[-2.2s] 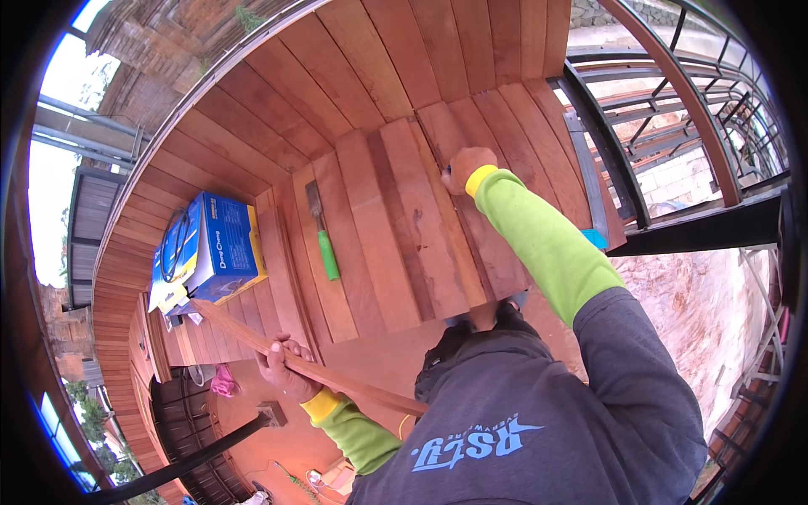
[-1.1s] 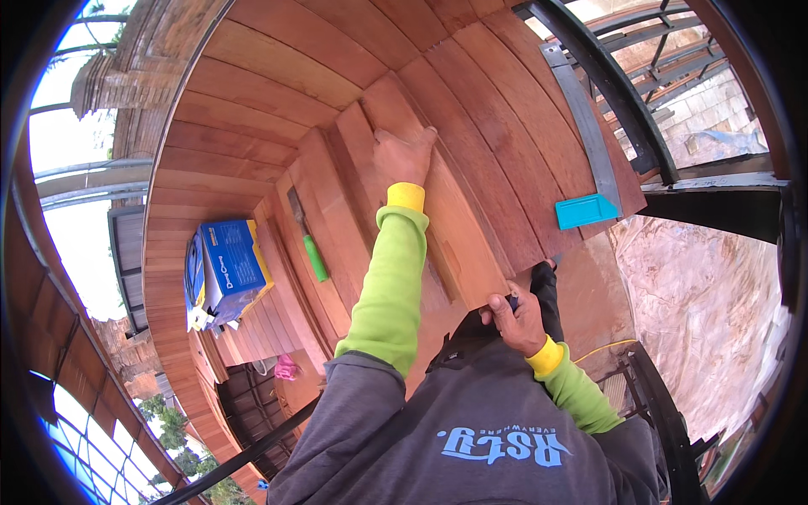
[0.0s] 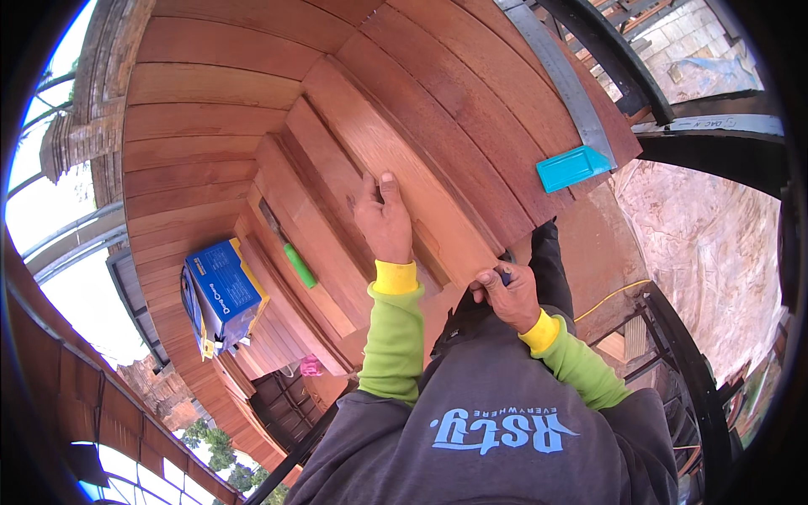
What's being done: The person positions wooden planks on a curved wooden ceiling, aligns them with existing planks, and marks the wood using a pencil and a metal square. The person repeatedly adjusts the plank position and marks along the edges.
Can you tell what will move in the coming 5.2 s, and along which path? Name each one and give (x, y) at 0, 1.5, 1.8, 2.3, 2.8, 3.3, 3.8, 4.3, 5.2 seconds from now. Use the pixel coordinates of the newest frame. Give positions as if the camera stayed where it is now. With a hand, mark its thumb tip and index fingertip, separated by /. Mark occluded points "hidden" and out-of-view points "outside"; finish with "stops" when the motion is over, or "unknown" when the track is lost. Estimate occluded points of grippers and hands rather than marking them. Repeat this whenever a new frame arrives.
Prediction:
blue carpenter's pencil: (504, 276) (504, 269) (502, 269) (508, 290) (480, 293) stops
left hand: (387, 174)/(378, 168) (397, 182)/(383, 173) (414, 159)/(373, 165) (416, 148)/(367, 161) (418, 147)/(368, 160) (423, 151)/(359, 158) (382, 108)/(342, 132) (375, 97)/(341, 125) (376, 94)/(342, 126)
right hand: (478, 269)/(475, 285) (481, 256)/(472, 282) (480, 256)/(472, 282) (479, 281)/(506, 259) (462, 285)/(495, 243) (465, 282)/(498, 241) (468, 281)/(500, 241) stops

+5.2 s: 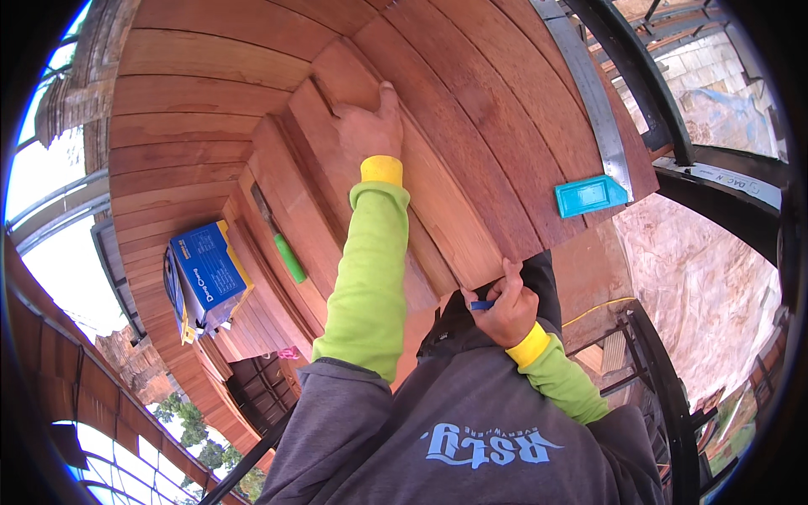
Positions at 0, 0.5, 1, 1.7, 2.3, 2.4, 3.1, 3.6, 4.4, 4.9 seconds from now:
light orange-brown wooden plank: (412, 167) (416, 167) (416, 168) (415, 169) (419, 169) (420, 170) (417, 163) (414, 162) (414, 164) (409, 149)
blue carpenter's pencil: (481, 306) (480, 301) (474, 302) (476, 303) (476, 301) (476, 300) (485, 301) (487, 301) (498, 303) (398, 21)
right hand: (469, 290)/(507, 256) (466, 290)/(505, 255) (463, 290)/(504, 257) (463, 288)/(506, 255) (466, 288)/(506, 258) (465, 287)/(505, 258) (468, 286)/(506, 256) (470, 287)/(507, 258) (483, 292)/(510, 260) (397, 11)/(397, 36)

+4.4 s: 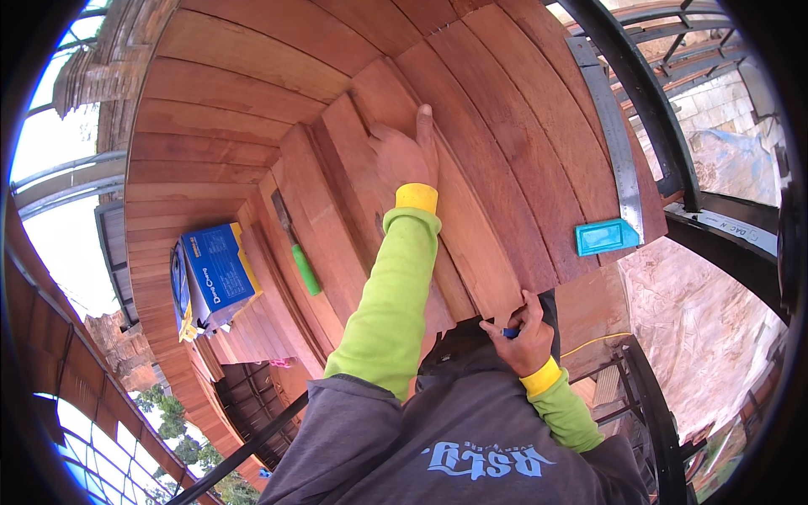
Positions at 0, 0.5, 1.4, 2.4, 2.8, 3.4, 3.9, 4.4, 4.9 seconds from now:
blue carpenter's pencil: (510, 332) (448, 50) (405, 43) (409, 46) (519, 229) (505, 207) (502, 200) (403, 48) (413, 59)
left hand: (427, 113)/(389, 135) (431, 118)/(388, 132) (417, 122)/(385, 134) (414, 122)/(383, 133) (409, 120)/(388, 138) (408, 117)/(392, 137) (409, 120)/(386, 137) (415, 122)/(388, 136) (416, 120)/(390, 135)
right hand: (496, 320)/(525, 292) (450, 41)/(444, 65) (395, 41)/(396, 49) (397, 45)/(399, 53) (510, 233)/(507, 228) (499, 212)/(499, 207) (492, 201)/(492, 198) (394, 45)/(401, 56) (401, 58)/(414, 67)

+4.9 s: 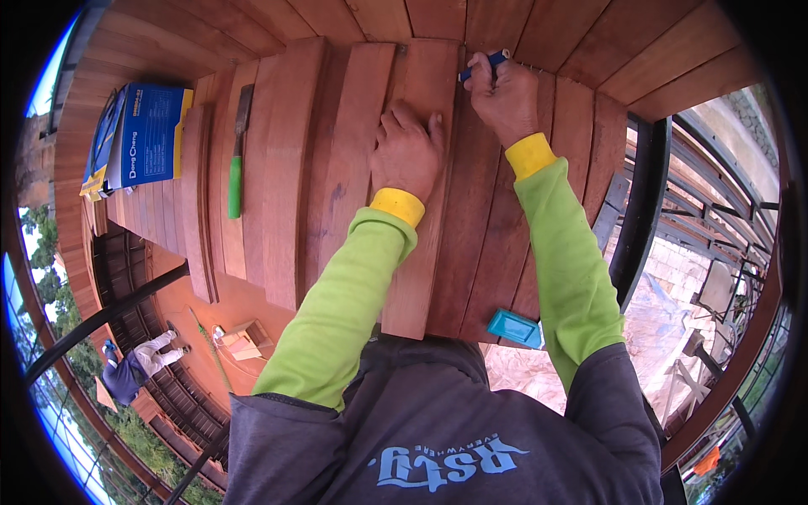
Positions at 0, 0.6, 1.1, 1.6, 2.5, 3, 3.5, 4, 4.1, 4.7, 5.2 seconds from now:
light orange-brown wooden plank: (424, 192) (425, 194) (423, 197) (416, 202) (489, 314) (483, 311) (477, 312) (461, 306) (457, 304) (471, 288) (479, 280)
blue carpenter's pencil: (484, 66) (474, 44) (454, 283) (478, 354) (457, 330) (459, 326) (468, 325) (495, 320) (499, 320) (523, 313) (529, 311)
short pinkish-brown wooden plank: hidden hidden hidden hidden (431, 176) (421, 180) (364, 170) (255, 187) (245, 192) (220, 211) (204, 181)
left hand: (436, 118)/(401, 112) (435, 117)/(400, 113) (433, 113)/(399, 119) (434, 117)/(395, 110) (476, 209)/(458, 181) (435, 224)/(388, 191) (362, 270)/(308, 235) (287, 279)/(243, 255) (277, 279)/(238, 254) (240, 270)/(215, 255) (218, 221)/(192, 210)
right hand: (474, 57)/(476, 72) (473, 29)/(476, 48) (443, 280)/(447, 283) (477, 350)/(471, 340) (443, 328)/(481, 326) (445, 326)/(479, 323) (455, 321)/(484, 323) (480, 309)/(500, 321) (485, 306)/(503, 321) (507, 300)/(530, 305) (514, 296)/(531, 306)

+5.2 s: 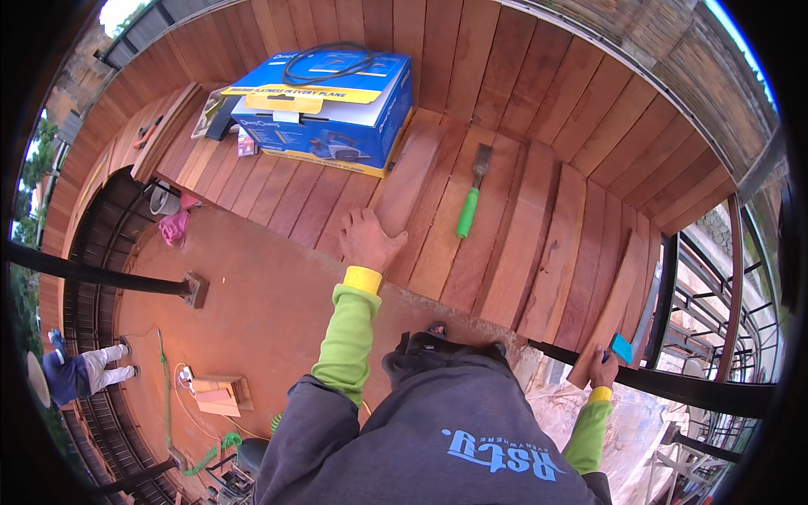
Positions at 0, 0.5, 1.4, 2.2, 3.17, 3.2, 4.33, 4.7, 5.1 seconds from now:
blue carpenter's pencil: (605, 357) (604, 358) hidden hidden (590, 378) (590, 378) (578, 369) stops
reddish wooden plank with dark stains: (555, 252) (555, 252) (555, 252) (555, 252) (555, 252) (555, 252) (592, 266) stops
left hand: (399, 236)/(368, 211) (399, 251)/(364, 220) (555, 495)/(587, 407) (610, 498)/(618, 464) (546, 360)/(533, 349) (545, 354)/(533, 341) (567, 321)/(546, 292) (576, 312)/(561, 290) (574, 309)/(560, 289)
right hand: (598, 345)/(602, 357) (600, 347)/(605, 355) (603, 349)/(600, 363) (603, 354)/(595, 363) (587, 371)/(579, 372) (587, 371)/(579, 372) (574, 364)/(564, 374) stops

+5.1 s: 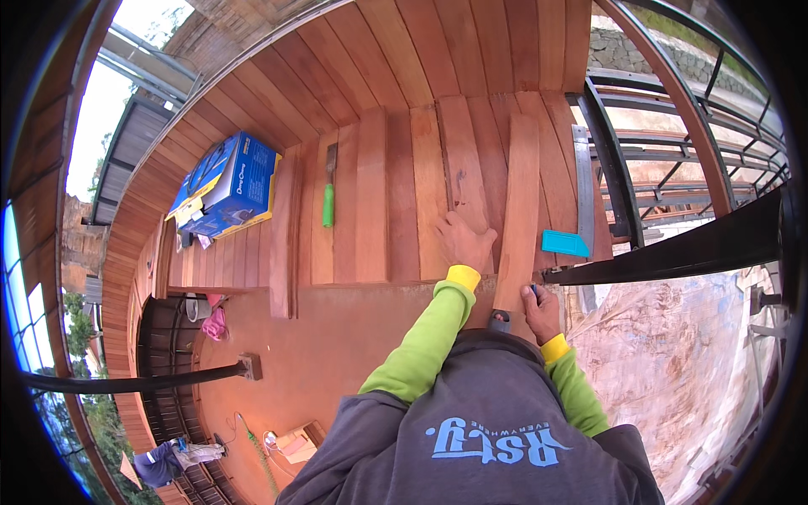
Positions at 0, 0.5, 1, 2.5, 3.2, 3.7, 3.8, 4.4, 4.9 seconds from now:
light orange-brown wooden plank: (520, 212) (522, 214) (523, 213) (526, 184) stops
blue carpenter's pencil: (535, 292) (533, 299) (536, 297) (551, 279) (564, 288) (565, 289) (563, 290) (558, 288) (541, 296)
left hand: (489, 230)/(457, 219) (463, 271)/(444, 241) (476, 261)/(451, 235) (355, 277)/(348, 270) (351, 257)/(357, 251) (350, 255)/(351, 244) (343, 246)/(345, 236) (286, 299)/(365, 230) (353, 385)/(425, 316)
right hand: (524, 286)/(520, 295) (523, 295)/(521, 309) (523, 294)/(525, 310) (540, 271)/(536, 280) (556, 275)/(551, 283) (558, 273)/(553, 282) (557, 272)/(551, 283) (553, 273)/(546, 286) (552, 277)/(541, 283)

